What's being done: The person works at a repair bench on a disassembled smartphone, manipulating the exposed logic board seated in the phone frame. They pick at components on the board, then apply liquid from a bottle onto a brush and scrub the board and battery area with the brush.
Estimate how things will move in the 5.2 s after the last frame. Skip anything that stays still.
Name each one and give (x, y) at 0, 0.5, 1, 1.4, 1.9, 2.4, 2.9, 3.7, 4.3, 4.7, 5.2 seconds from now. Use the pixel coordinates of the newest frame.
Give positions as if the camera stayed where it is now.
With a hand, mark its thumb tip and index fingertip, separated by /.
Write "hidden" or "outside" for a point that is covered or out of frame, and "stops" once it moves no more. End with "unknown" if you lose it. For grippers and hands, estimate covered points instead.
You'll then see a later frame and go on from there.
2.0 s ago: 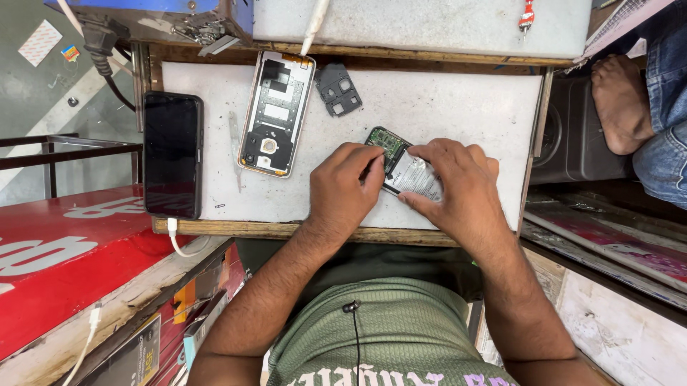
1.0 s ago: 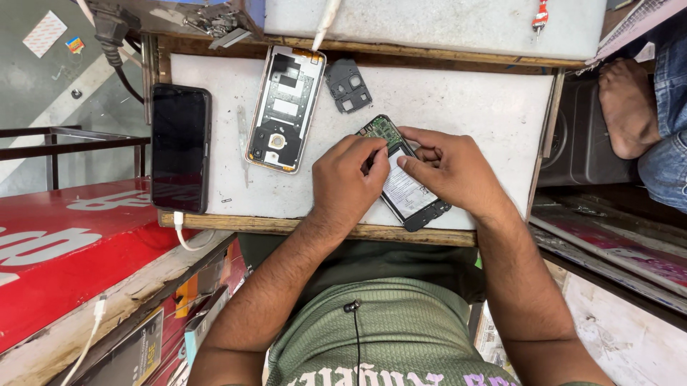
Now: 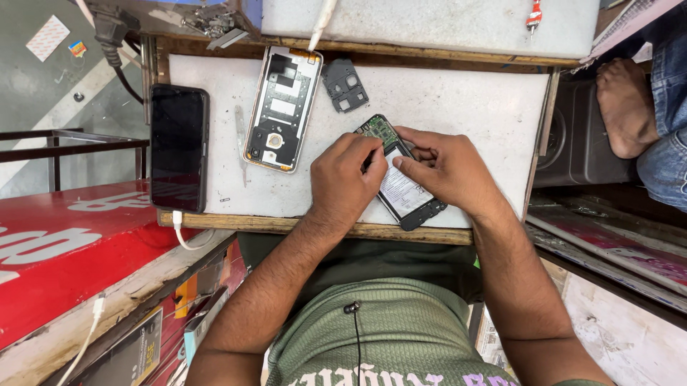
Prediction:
opened smartphone frame with green logic board and battery: (399, 173) (404, 140) (385, 136) (385, 137) (385, 138) (385, 138) (386, 138) (388, 138) (381, 163) stops
left hand: (378, 152)/(376, 143) (379, 156)/(377, 143) (403, 143)/(401, 133) (403, 147)/(401, 135) (404, 146)/(402, 135) (402, 147)/(402, 136) (404, 148)/(404, 137) (408, 146)/(406, 135) (390, 151)/(389, 139) stops
right hand: (394, 164)/(394, 129) (415, 146)/(420, 104) (399, 159)/(398, 122) (398, 163)/(398, 119) (398, 161)/(400, 121) (397, 162)/(400, 121) (399, 162)/(402, 120) (399, 160)/(402, 120) (396, 168)/(395, 124) stops

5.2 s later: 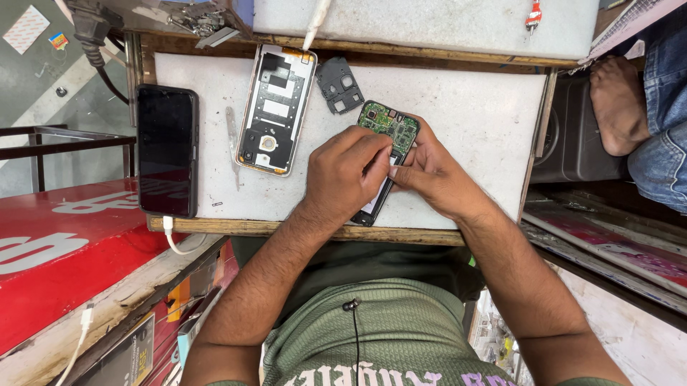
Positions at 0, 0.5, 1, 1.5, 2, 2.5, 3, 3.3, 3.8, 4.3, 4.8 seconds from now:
opened smartphone frame with green logic board and battery: (377, 163) (377, 163) (377, 163) (376, 162) (376, 162) (378, 161) (377, 161) (377, 161) (386, 192) stops
left hand: (387, 149)/(386, 138) (386, 148)/(386, 138) (388, 151)/(388, 141) (387, 148)/(386, 136) (386, 146)/(385, 136) (387, 146)/(385, 136) (388, 149)/(388, 138) (386, 145)/(386, 134) (369, 161)/(370, 151) stops
right hand: (391, 168)/(389, 121) (392, 169)/(390, 122) (393, 168)/(392, 120) (392, 167)/(392, 120) (392, 167)/(390, 120) (392, 168)/(392, 121) (392, 167)/(392, 119) (390, 168)/(389, 118) (392, 178)/(373, 128) stops

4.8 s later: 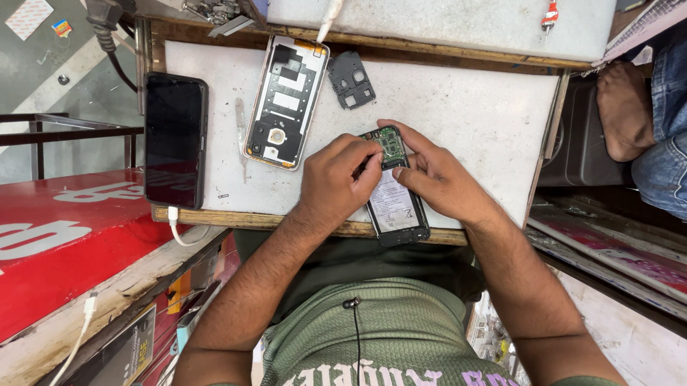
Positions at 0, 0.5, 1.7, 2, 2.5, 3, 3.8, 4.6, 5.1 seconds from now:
opened smartphone frame with green logic board and battery: (391, 187) (393, 188) (392, 188) (392, 187) (393, 187) (407, 177) (409, 165) (405, 165) (403, 163)
left hand: (379, 156)/(378, 147) (371, 152)/(370, 146) (377, 154)/(375, 148) (378, 155)/(376, 148) (379, 154)/(377, 148) (356, 171)/(354, 163) (354, 151)/(354, 138) (357, 148)/(355, 137) (336, 162)/(337, 152)
right hand: (397, 175)/(380, 126) (400, 176)/(382, 127) (400, 177)/(380, 127) (400, 178)/(381, 128) (400, 176)/(382, 127) (403, 163)/(389, 130) (386, 154)/(375, 138) (382, 152)/(372, 140) (374, 193)/(367, 136)

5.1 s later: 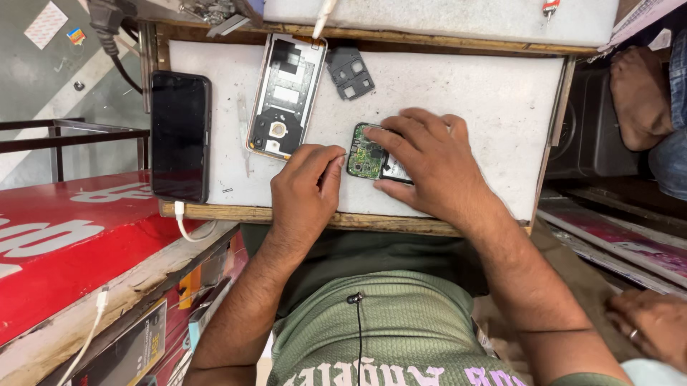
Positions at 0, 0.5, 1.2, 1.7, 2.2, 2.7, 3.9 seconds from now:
opened smartphone frame with green logic board and battery: (406, 158) (427, 128) stops
left hand: (340, 159)/(340, 148) (356, 163)/(358, 154) (364, 159)/(374, 147) (364, 159)/(373, 144) (366, 162)/(376, 146) stops
right hand: (378, 188)/(369, 131) (429, 176)/(386, 144) (392, 195)/(388, 172) stops

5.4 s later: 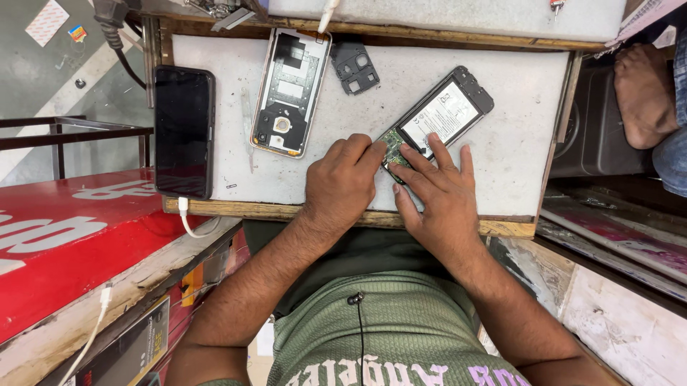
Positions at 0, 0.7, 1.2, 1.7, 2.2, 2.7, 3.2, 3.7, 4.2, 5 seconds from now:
left hand: (368, 161)/(379, 142) (357, 166)/(356, 158) (374, 166)/(374, 154) (374, 164)/(374, 151) (374, 162)/(376, 150) (375, 159)/(374, 146) (374, 160)/(375, 146) (375, 158)/(375, 145) stops
right hand: (397, 189)/(392, 168) (388, 199)/(389, 166) (397, 194)/(399, 167) (396, 193)/(398, 166) stops

